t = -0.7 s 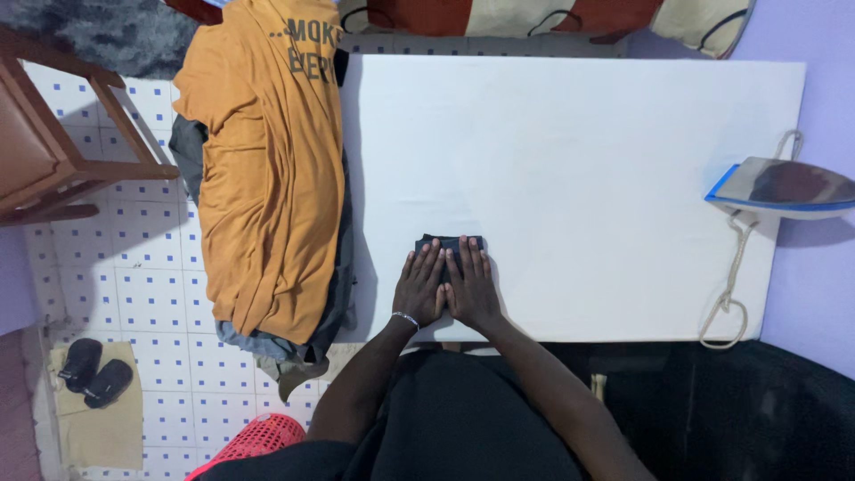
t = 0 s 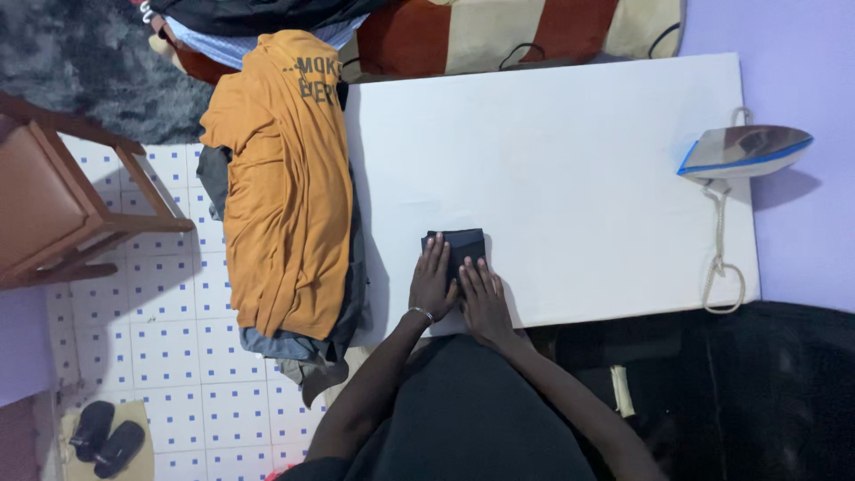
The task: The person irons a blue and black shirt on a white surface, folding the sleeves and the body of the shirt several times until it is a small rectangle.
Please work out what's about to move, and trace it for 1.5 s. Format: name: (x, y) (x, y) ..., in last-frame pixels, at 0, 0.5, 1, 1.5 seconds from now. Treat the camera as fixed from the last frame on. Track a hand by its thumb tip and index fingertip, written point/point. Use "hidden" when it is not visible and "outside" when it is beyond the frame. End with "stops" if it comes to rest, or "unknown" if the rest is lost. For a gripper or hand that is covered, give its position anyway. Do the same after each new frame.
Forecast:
folded blue and black shirt: (456, 259) (451, 260) (467, 283) (518, 341)
left hand: (453, 281)/(443, 243) (446, 262)/(431, 256) (456, 282)/(454, 264) (503, 341)/(509, 327)
right hand: (463, 300)/(463, 266) (458, 311)/(463, 274) (475, 319)/(502, 290) (521, 362)/(516, 343)

